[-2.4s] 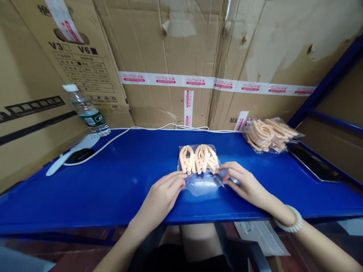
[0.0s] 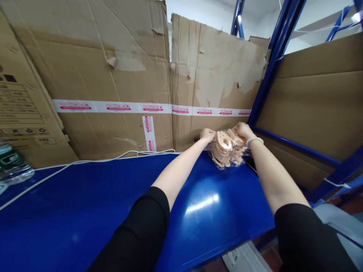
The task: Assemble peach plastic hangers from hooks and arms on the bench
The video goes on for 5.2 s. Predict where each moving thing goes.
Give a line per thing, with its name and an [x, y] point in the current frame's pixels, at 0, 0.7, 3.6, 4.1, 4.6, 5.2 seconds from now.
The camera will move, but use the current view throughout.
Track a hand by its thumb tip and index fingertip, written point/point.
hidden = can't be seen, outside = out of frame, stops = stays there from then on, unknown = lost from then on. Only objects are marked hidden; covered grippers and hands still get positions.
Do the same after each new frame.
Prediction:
left hand: [217, 133]/[214, 134] [177, 160]/[175, 154] [164, 166]/[163, 162] [165, 167]/[165, 164] [210, 148]/[209, 149] [226, 143]/[225, 145]
right hand: [232, 128]/[235, 127] [143, 180]/[143, 180] unknown

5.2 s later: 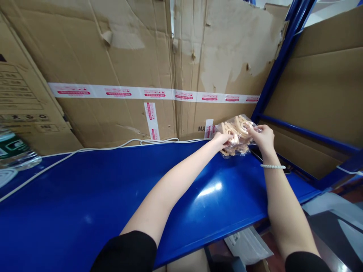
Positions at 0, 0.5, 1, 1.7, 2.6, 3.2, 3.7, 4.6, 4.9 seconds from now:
clear plastic hanger bag: [237, 131] [177, 142] [152, 165] [148, 179] [153, 178] [158, 185] [156, 186] [115, 173] [115, 176]
bunch of folded peach hangers: [237, 131] [176, 144] [147, 168] [137, 182] [142, 179] [145, 185] [150, 185] [154, 177] [154, 178]
left hand: [233, 131]/[232, 133] [174, 157]/[170, 149] [133, 180]/[140, 178] [133, 172]/[132, 169] [131, 172]/[128, 179] [134, 171]/[134, 179] [128, 165]/[135, 169] [98, 148]/[104, 150] [104, 164]/[111, 143]
right hand: [248, 130]/[254, 130] [195, 148]/[197, 143] [152, 142]/[153, 140] [168, 178]/[171, 182] [173, 181]/[161, 168] [169, 204]/[150, 188] [166, 206]/[152, 192] [171, 194]/[157, 177] [169, 195]/[154, 179]

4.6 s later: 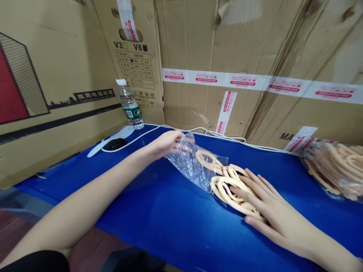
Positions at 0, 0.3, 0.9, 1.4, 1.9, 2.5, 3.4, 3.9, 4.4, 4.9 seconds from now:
clear plastic hanger bag: [192, 162] [190, 165] [180, 129] [159, 135] [157, 138] stops
bunch of folded peach hangers: [233, 187] [234, 189] [238, 192] [234, 190] [230, 187] [224, 149] [230, 149] stops
peach folding hanger with hook: hidden hidden hidden hidden hidden hidden [236, 177] [235, 190] [222, 176] [220, 172]
left hand: [185, 134]/[189, 138] [188, 151]/[192, 132] [167, 121]/[170, 91] [146, 123]/[144, 110] [221, 202]/[220, 169] [218, 158]/[224, 138] [228, 185]/[239, 163] [225, 183]/[226, 181] [219, 172]/[213, 168] [216, 167]/[213, 169]
right hand: [245, 218]/[231, 187] [243, 218]/[229, 188] [244, 218]/[231, 184] [244, 218]/[231, 186] [248, 209]/[233, 182] [229, 160]/[224, 146] [244, 178]/[243, 180] [247, 190]/[246, 194] [253, 182]/[252, 187] [253, 182]/[254, 182]

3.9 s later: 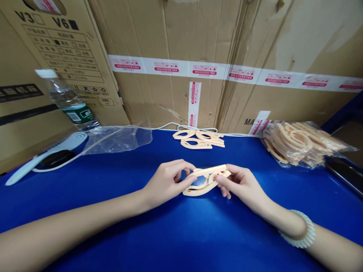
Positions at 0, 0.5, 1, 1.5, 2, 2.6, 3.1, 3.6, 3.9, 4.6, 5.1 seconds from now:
peach folding hanger with hook: [204, 180] [191, 168] [188, 165] [186, 201] [183, 207] [182, 209] [181, 199] [189, 179] [191, 181] [197, 183] [197, 176]
peach hanger end piece: hidden hidden [236, 160] [232, 180] [228, 185] [234, 201] [237, 176] [227, 168] [230, 166] stops
curved peach hanger arm: hidden [205, 176] [198, 177] hidden hidden hidden hidden [197, 175] [200, 176] [208, 169] [232, 178]
left hand: [194, 175]/[196, 173] [188, 165]/[182, 162] [183, 161]/[182, 163] [200, 184]/[202, 176] [202, 186]/[207, 191] [202, 186]/[200, 198] [204, 179]/[203, 190] [192, 161]/[196, 157] [193, 161]/[199, 157] [200, 170]/[203, 170] [201, 170]/[200, 179]
right hand: [214, 177]/[215, 181] [219, 168]/[220, 172] [219, 169]/[222, 167] [215, 181]/[211, 181] [215, 184]/[208, 187] [219, 191]/[206, 194] [225, 173]/[216, 176] [230, 168]/[228, 151] [231, 170]/[226, 153] [207, 198]/[205, 201] [213, 187]/[217, 195]

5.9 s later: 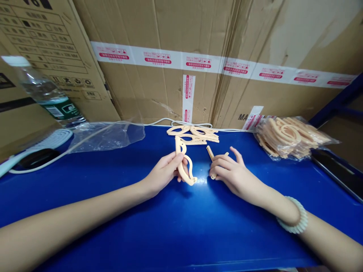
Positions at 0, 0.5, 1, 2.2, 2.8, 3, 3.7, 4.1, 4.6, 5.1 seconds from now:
peach folding hanger with hook: [184, 164] [185, 164] [184, 164] [192, 174] [188, 180] [190, 184] [182, 193] [171, 176] [177, 171] [191, 176]
peach hanger end piece: hidden hidden hidden [197, 156] [226, 184] [222, 197] [214, 189] [233, 156] stops
left hand: [188, 151]/[186, 163] [188, 152]/[188, 164] [190, 157]/[186, 162] [193, 165]/[199, 162] [190, 169]/[197, 164] [192, 177]/[193, 176] [192, 175]/[187, 183] [184, 151]/[184, 157] [174, 148]/[171, 152] [186, 156]/[180, 155]
right hand: [218, 171]/[214, 177] [230, 165]/[226, 163] [218, 174]/[214, 173] [211, 197]/[199, 170] [213, 169]/[209, 169] [206, 179]/[204, 186] [211, 187]/[209, 195] [231, 151]/[226, 153] [236, 158]/[226, 159] [207, 191]/[201, 185]

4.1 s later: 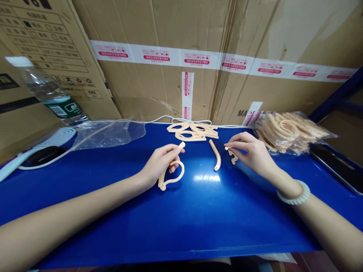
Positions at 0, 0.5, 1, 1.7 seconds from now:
peach folding hanger with hook: [171, 170] [178, 165] [191, 170] [196, 182]
left hand: [184, 147]/[184, 152] [174, 144]/[171, 148] [186, 150]/[180, 150] [194, 183]/[196, 188]
right hand: [230, 146]/[225, 148] [234, 152]/[225, 154] [206, 183]/[201, 178] [202, 190]/[203, 188]

